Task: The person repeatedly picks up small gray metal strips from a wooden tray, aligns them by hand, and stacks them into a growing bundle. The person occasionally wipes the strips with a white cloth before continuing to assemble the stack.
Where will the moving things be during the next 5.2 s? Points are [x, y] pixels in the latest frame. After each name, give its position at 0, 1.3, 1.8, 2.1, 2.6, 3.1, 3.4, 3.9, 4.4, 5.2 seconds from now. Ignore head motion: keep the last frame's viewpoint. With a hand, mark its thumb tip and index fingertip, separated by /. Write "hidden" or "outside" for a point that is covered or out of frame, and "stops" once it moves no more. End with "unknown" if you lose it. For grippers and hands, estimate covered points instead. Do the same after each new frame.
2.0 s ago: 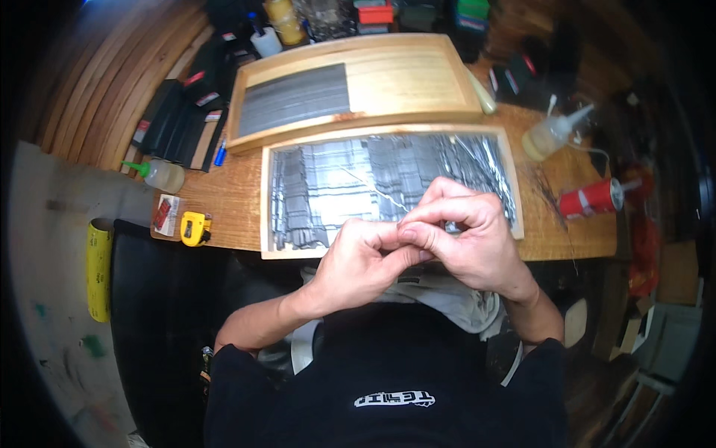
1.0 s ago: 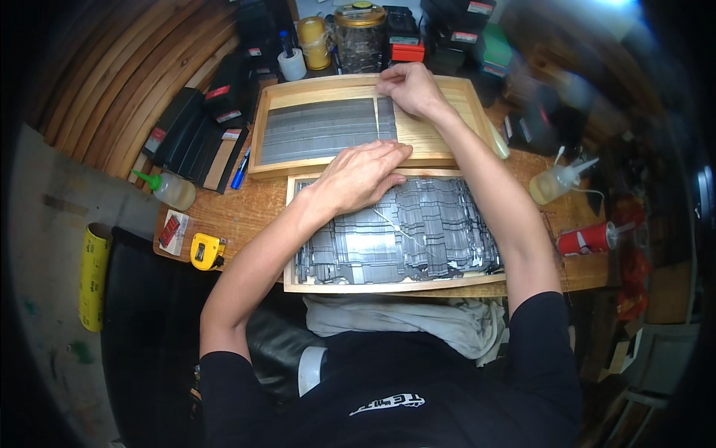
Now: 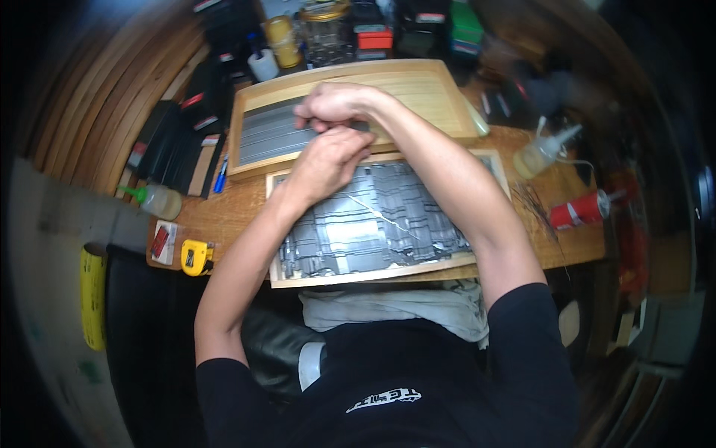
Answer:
bundle of gray metal strips: hidden [472, 188] [471, 185] [471, 185] [476, 184] [457, 182] [408, 202] [397, 207] [416, 225] [405, 217]
left hand: [364, 154]/[370, 139] [215, 229]/[224, 224] [215, 227]/[224, 224] [216, 227]/[225, 225] [200, 226]/[211, 220] [408, 192]/[415, 186] [398, 182]/[412, 186] [389, 182]/[398, 186] [394, 191]/[405, 192] [404, 199]/[414, 185]
right hand: [295, 108]/[303, 121] [486, 209]/[495, 200] [486, 208]/[494, 202] [489, 208]/[496, 207] [488, 206]/[494, 210] [472, 207]/[479, 214] [415, 233]/[425, 228] [409, 222]/[416, 211] [487, 230]/[460, 204] [429, 248]/[426, 240]

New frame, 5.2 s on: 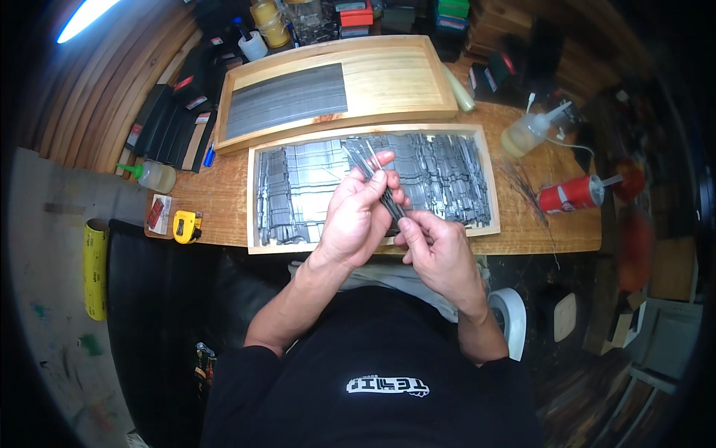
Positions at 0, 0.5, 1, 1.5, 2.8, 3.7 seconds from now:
bundle of gray metal strips: [380, 188] [400, 211] [408, 225] [405, 229] [377, 225] [505, 301]
left hand: [378, 169]/[390, 156] [414, 193]/[424, 194] [423, 215]/[439, 209] [386, 173]/[436, 201] [361, 205]/[379, 209] [461, 235]/[502, 261]
right hand: [404, 221]/[403, 214] [420, 157]/[421, 145] [410, 164]/[406, 168] [411, 138]/[406, 146] [377, 272]/[392, 234] [518, 297]/[514, 288]

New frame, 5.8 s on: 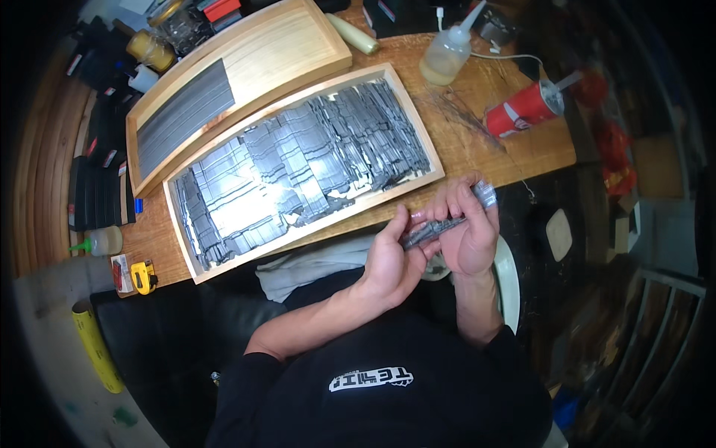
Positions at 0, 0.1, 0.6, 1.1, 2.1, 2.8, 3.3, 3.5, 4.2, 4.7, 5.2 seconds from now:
bundle of gray metal strips: [445, 221] [447, 225] [433, 238] [423, 264] [387, 259] [314, 279] [318, 278] [319, 280] stops
left hand: [399, 205]/[428, 209] [392, 203]/[424, 209] [370, 212]/[410, 211] [372, 228]/[404, 227] [348, 253]/[386, 247] [290, 260]/[310, 253] [295, 260]/[311, 247] stops
right hand: [462, 200]/[457, 199] [469, 180]/[458, 178] [455, 199]/[455, 194] [425, 232]/[430, 233] [375, 268]/[368, 270] [358, 290]/[353, 276] [356, 292]/[350, 277] [357, 290]/[353, 276] [362, 289]/[355, 283] [365, 289]/[360, 282] [369, 293]/[362, 283]

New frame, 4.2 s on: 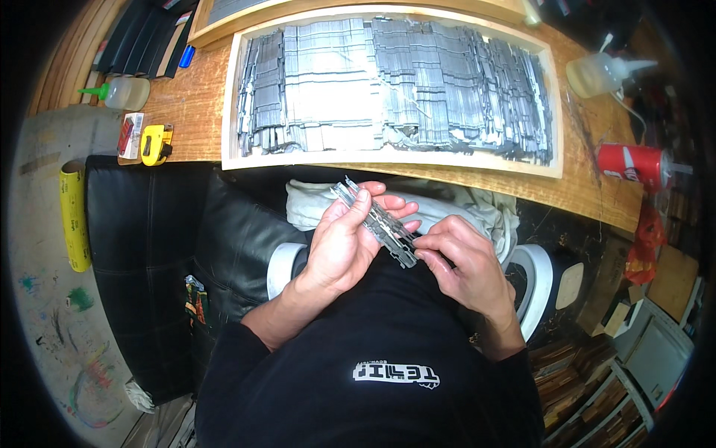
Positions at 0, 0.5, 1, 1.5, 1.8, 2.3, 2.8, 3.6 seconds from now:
left hand: [360, 188]/[381, 185] [361, 191]/[383, 188] [364, 191]/[385, 186] [370, 194]/[390, 187] [371, 194]/[392, 186] [363, 190]/[385, 184] [376, 196]/[394, 186] [388, 214]/[396, 188]
right hand: [422, 252]/[422, 242] [424, 254]/[424, 244] [429, 260]/[427, 245] [428, 268]/[426, 257] [427, 270]/[426, 260] [418, 270]/[418, 259] [427, 264]/[420, 253] [442, 259]/[432, 249]

